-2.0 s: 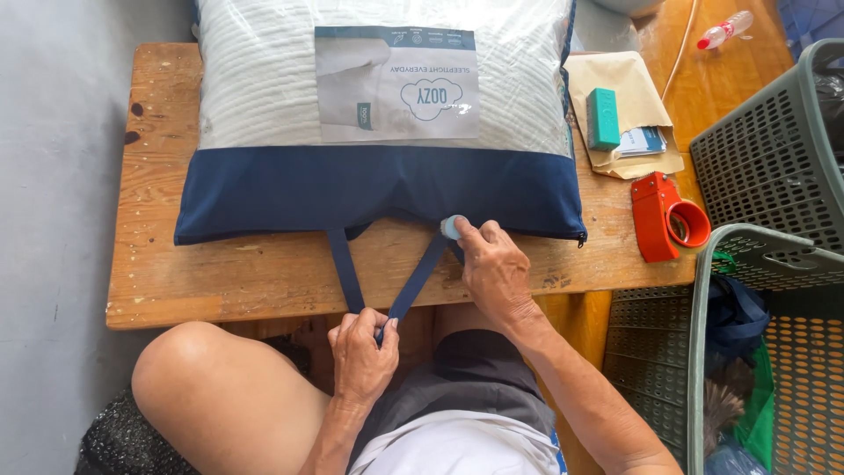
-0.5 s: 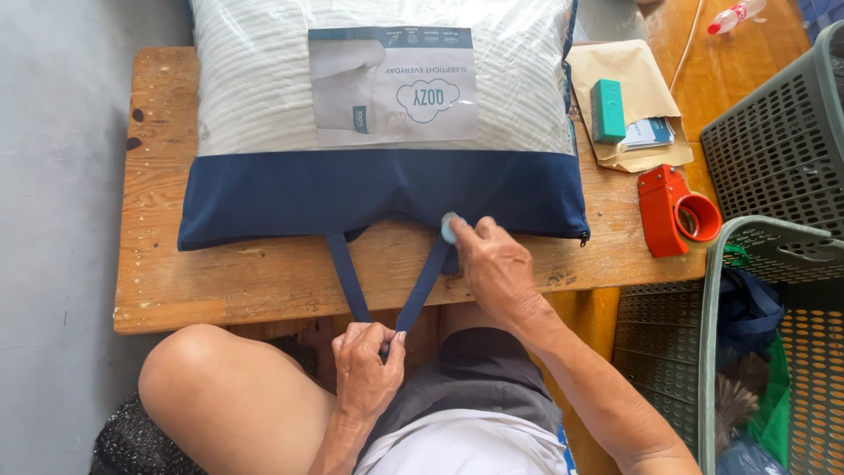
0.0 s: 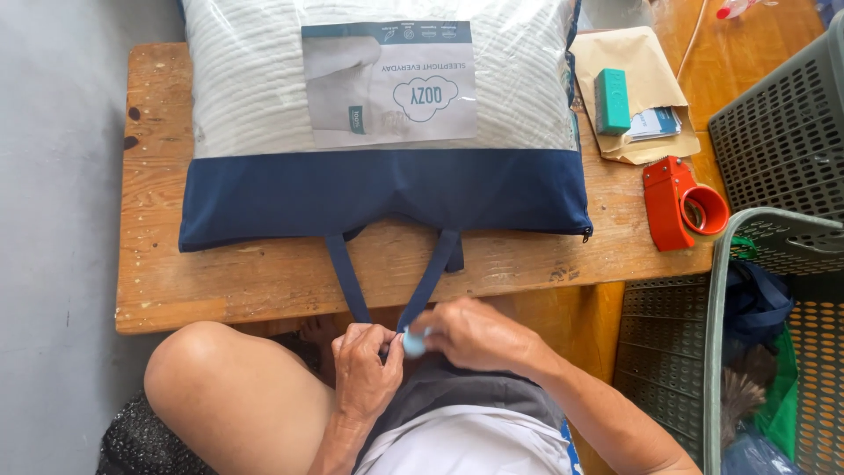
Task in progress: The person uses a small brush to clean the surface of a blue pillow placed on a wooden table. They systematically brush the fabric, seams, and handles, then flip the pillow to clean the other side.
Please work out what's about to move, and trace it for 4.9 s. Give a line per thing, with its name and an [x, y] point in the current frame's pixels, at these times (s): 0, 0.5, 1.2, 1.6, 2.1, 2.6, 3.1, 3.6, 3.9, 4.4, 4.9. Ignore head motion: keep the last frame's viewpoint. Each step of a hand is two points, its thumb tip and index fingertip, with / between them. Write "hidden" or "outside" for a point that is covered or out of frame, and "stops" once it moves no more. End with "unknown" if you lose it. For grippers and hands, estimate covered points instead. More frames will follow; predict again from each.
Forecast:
small light blue brush: [415, 343] [447, 304] [405, 73] [423, 129] [394, 87] [432, 171] [444, 174] [374, 78] [403, 113] [389, 84] [467, 96]
navy carry strap of the pillow bag: [382, 336] [377, 204] [366, 50] [362, 51] [359, 51] [356, 47] [354, 49] [354, 49] [354, 57] [366, 100] [422, 103]
left hand: [401, 339]/[392, 351] [366, 218]/[368, 188] [375, 49]/[372, 35] [366, 49]/[367, 38] [360, 48]/[360, 39] [359, 42]/[359, 32] [358, 43]/[358, 33] [358, 47]/[358, 38] [361, 54]/[361, 42] [375, 73]/[371, 72] [420, 100]/[412, 82]
right hand: [434, 333]/[419, 328] [462, 305]/[443, 290] [433, 100]/[410, 64] [443, 145]/[428, 123] [416, 109]/[398, 84] [451, 188]/[436, 165] [465, 189]/[448, 166] [398, 94]/[381, 68] [424, 127]/[411, 102] [405, 113]/[397, 69] [477, 126]/[470, 82]

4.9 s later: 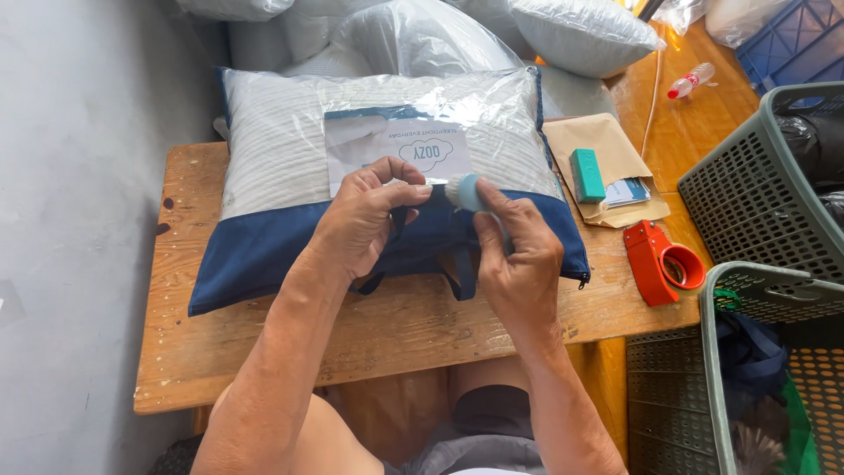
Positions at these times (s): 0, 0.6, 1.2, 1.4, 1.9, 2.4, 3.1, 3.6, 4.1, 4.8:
small light blue brush: [468, 194] [531, 208] [497, 212] [521, 196] [442, 217] [468, 183] [441, 171] [429, 169] [391, 194] [381, 174]
navy carry strap of the pillow bag: [430, 197] [468, 232] [465, 221] [477, 210] [470, 181] [464, 156] [455, 146] [417, 190] [422, 144] [389, 144]
left hand: [428, 194]/[421, 180] [463, 227]/[469, 201] [473, 212]/[480, 180] [465, 195]/[474, 168] [408, 152]/[449, 140] [384, 136]/[439, 119] [382, 128]/[424, 107] [418, 148]/[437, 146] [364, 105]/[415, 123] [386, 145]/[384, 132]
right hand: [478, 216]/[470, 184] [539, 229]/[544, 193] [508, 233]/[504, 201] [524, 218]/[523, 187] [466, 230]/[458, 199] [463, 215]/[462, 184] [446, 194]/[450, 159] [442, 182]/[440, 160] [412, 206]/[398, 182] [395, 188]/[384, 171]

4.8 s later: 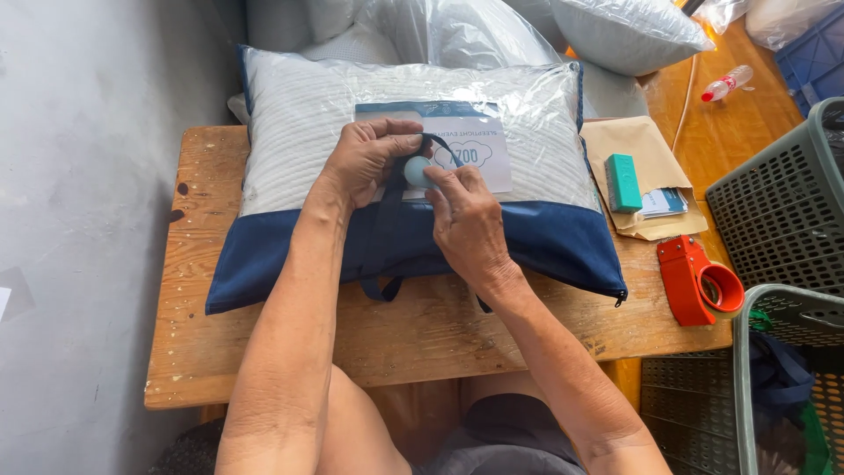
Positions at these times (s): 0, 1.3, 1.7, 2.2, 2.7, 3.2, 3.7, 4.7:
small light blue brush: [419, 173] [383, 200] [373, 220] [365, 253] [374, 203] [396, 159] [422, 157] [543, 273]
navy carry strap of the pillow bag: [427, 140] [416, 148] [403, 140] [404, 138] [403, 141] [413, 148] [404, 174] [421, 161]
left hand: [425, 141]/[422, 127] [411, 160]/[419, 141] [401, 141]/[403, 132] [405, 142]/[401, 136] [397, 142]/[402, 140] [379, 118]/[399, 158] [403, 165]/[408, 177] [404, 163]/[408, 168]
right hand: [433, 190]/[423, 170] [405, 206]/[392, 190] [399, 227]/[387, 214] [389, 258]/[374, 247] [400, 207]/[384, 199] [417, 171]/[402, 158] [444, 165]/[432, 150] [552, 289]/[544, 269]

